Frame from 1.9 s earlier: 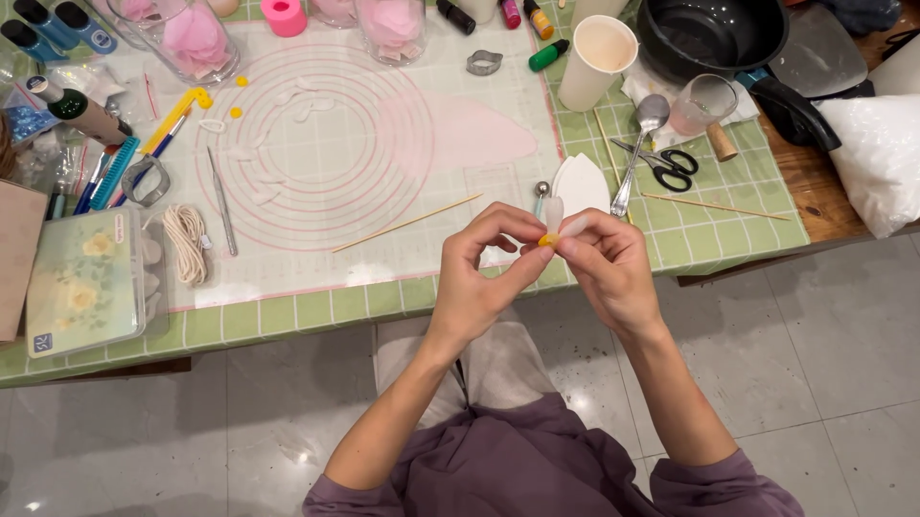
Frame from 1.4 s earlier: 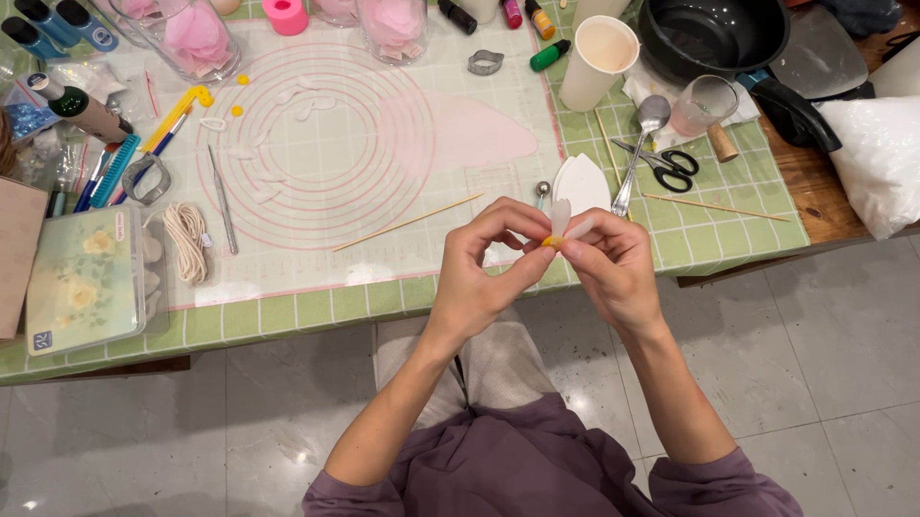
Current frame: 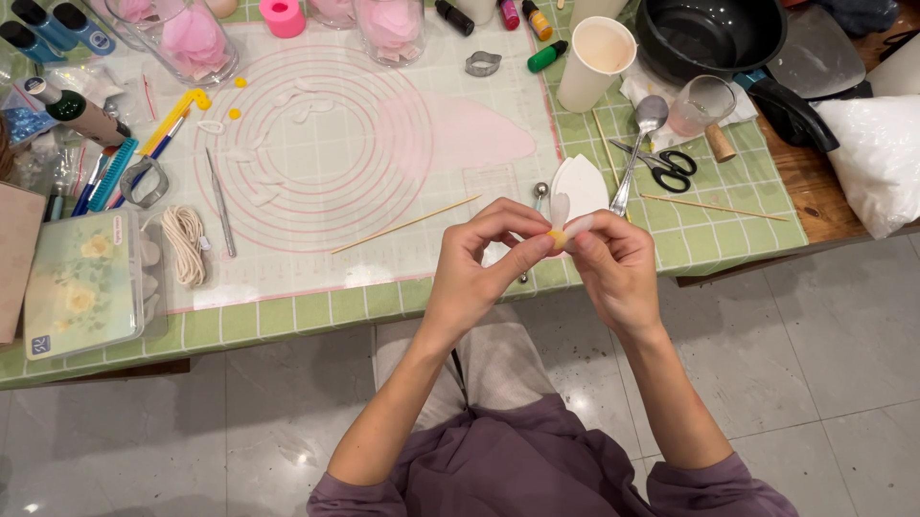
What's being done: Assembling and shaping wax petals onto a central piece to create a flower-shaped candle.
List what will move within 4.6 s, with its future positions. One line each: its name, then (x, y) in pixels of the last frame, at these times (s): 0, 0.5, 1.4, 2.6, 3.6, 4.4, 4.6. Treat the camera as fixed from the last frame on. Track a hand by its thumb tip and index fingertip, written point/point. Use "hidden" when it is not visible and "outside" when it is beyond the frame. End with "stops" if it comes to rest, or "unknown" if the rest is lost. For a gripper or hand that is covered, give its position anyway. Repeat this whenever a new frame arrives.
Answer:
small wax flower with yellow center: (559, 234) (557, 236) (563, 226) (515, 214) (567, 198) (612, 202) (600, 204)
left hand: (547, 247)/(551, 238) (550, 253)/(552, 243) (535, 234)/(549, 214) (266, 110)/(269, 105) (307, 105)/(305, 99) (368, 97)/(364, 86) (470, 72)/(465, 48)
right hand: (583, 235)/(567, 234) (593, 231)/(572, 237) (618, 202)/(552, 207) (526, 212)/(509, 205) (576, 196)/(562, 190) (630, 197)/(610, 188) (617, 199)/(600, 191)

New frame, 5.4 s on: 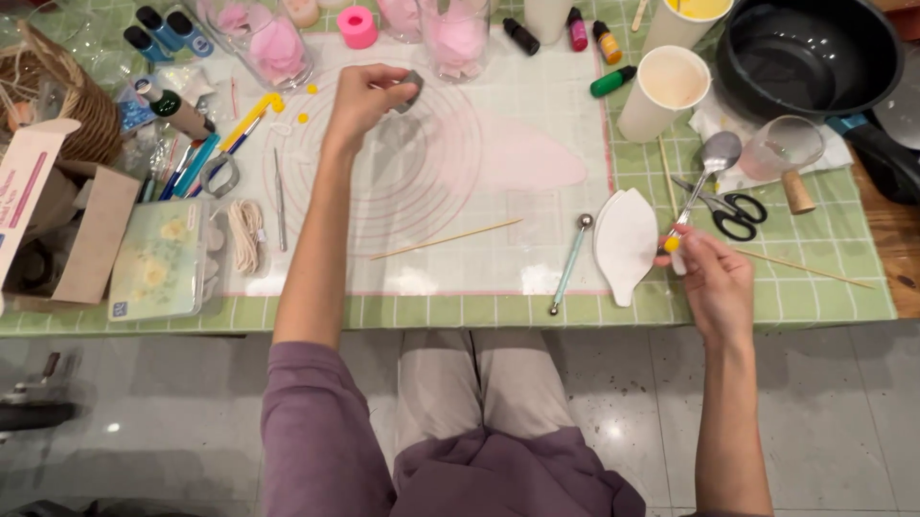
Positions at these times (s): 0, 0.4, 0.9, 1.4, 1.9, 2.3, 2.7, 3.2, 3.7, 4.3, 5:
small wax flower with yellow center: (673, 247) (664, 214) (663, 215) (663, 216) (660, 213) (664, 213) stops
metal petal-shaped cutter: (408, 90) (454, 101) (452, 111) (455, 109) (455, 112) (436, 69) (454, 130) (458, 137) (460, 139) (456, 133) (495, 112)
left hand: (412, 90)/(409, 76) (464, 111)/(451, 96) (461, 123)/(447, 111) (464, 117)/(447, 107) (457, 119)/(447, 111) (446, 76)/(431, 69) (460, 137)/(450, 126) (462, 150)/(451, 136) (462, 150)/(458, 140) (464, 139)/(455, 127) (500, 124)/(489, 112)
right hand: (690, 240)/(676, 228) (685, 208)/(672, 194) (683, 210)/(673, 195) (681, 213)/(673, 195) (679, 209)/(670, 192) (684, 209)/(675, 192) (681, 212)/(675, 195) (684, 216)/(677, 198) (685, 214)/(678, 197) (682, 215)/(674, 197) (682, 219)/(672, 202)

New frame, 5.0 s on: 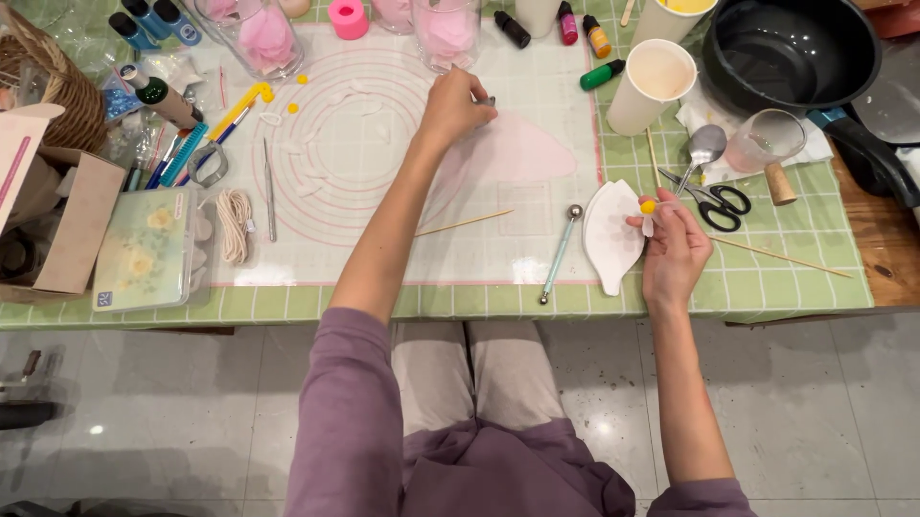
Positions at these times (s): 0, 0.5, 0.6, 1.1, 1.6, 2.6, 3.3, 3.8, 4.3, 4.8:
metal petal-shaped cutter: (486, 102) (495, 108) (496, 108) (496, 107) (494, 106) (518, 114) (522, 76) (538, 128) stops
left hand: (491, 115)/(480, 102) (497, 119)/(489, 108) (496, 119)/(489, 109) (493, 117)/(487, 104) (491, 114)/(487, 105) (517, 125)/(510, 118) (529, 86)/(518, 74) (538, 136)/(533, 128) stops

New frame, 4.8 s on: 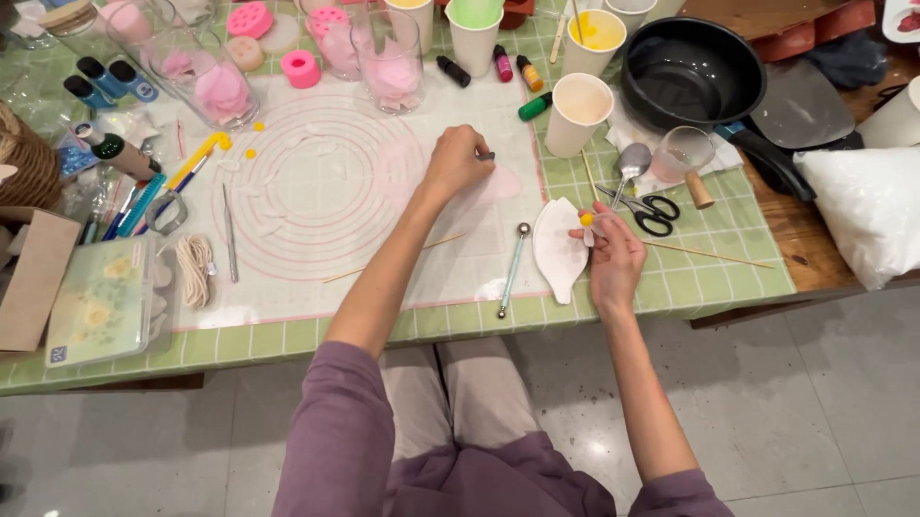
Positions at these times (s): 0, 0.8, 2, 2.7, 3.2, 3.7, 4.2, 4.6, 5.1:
small wax flower with yellow center: (588, 221) (587, 222) (586, 222) (600, 225) (611, 238) (604, 243) (587, 240) (587, 224) (591, 224)
metal petal-shaped cutter: (484, 157) (502, 171) (498, 134) hidden hidden hidden hidden (408, 155) (432, 161)
left hand: (488, 163)/(484, 155) (502, 181)/(502, 170) (501, 141)/(495, 126) (528, 287)/(521, 272) (526, 284)/(526, 287) (523, 279)/(522, 278) (529, 293)/(522, 287) (409, 127)/(420, 131) (432, 175)/(431, 155)
right hand: (608, 220)/(596, 207) (607, 220)/(594, 206) (606, 221)/(595, 204) (626, 225)/(612, 206) (634, 240)/(621, 218) (627, 245)/(615, 223) (609, 242)/(596, 223) (609, 224)/(597, 209) (613, 224)/(600, 206)

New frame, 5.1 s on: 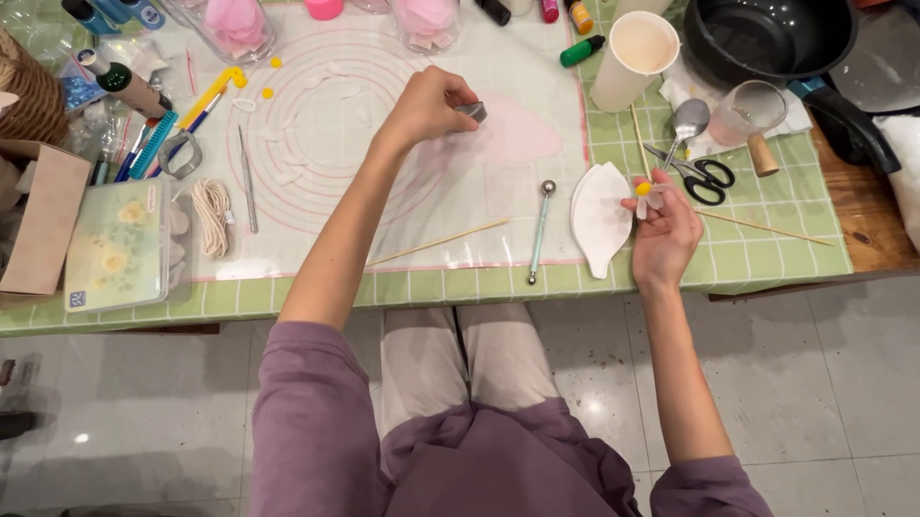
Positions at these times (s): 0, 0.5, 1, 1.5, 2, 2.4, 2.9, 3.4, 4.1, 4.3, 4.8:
metal petal-shaped cutter: (471, 112) (478, 125) (481, 129) (482, 123) (508, 109) (412, 88) (408, 89) (500, 127) (506, 141) stops
left hand: (471, 128)/(471, 104) (474, 141)/(478, 118) (475, 141)/(475, 119) (476, 138)/(481, 115) (509, 121)/(504, 102) (421, 96)/(409, 85) (422, 102)/(420, 89) (505, 143)/(506, 120) (506, 161)/(500, 134) (505, 163)/(498, 137) (510, 124)/(502, 107)

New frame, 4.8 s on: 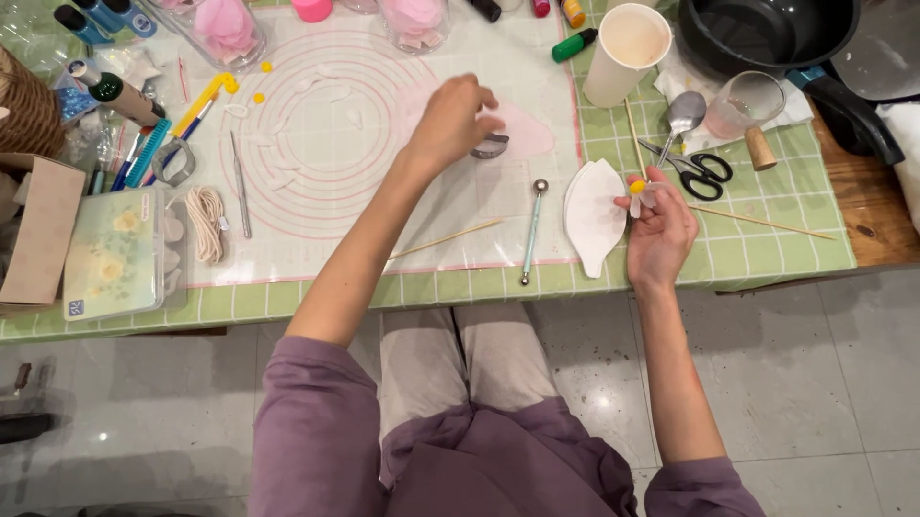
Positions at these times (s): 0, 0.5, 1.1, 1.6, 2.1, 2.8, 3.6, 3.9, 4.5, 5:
metal petal-shaped cutter: (490, 145) (491, 141) (491, 134) (488, 109) (416, 80) (390, 72) (397, 78) (399, 72) (397, 66) (389, 71)
left hand: (498, 126)/(489, 109) (486, 151)/(483, 134) (490, 146)/(494, 130) (490, 119)/(491, 102) (407, 66)/(406, 63) (397, 59)/(383, 56) (405, 57)/(389, 53) (411, 48)/(399, 37) (394, 41)/(396, 28) (405, 53)/(394, 27)

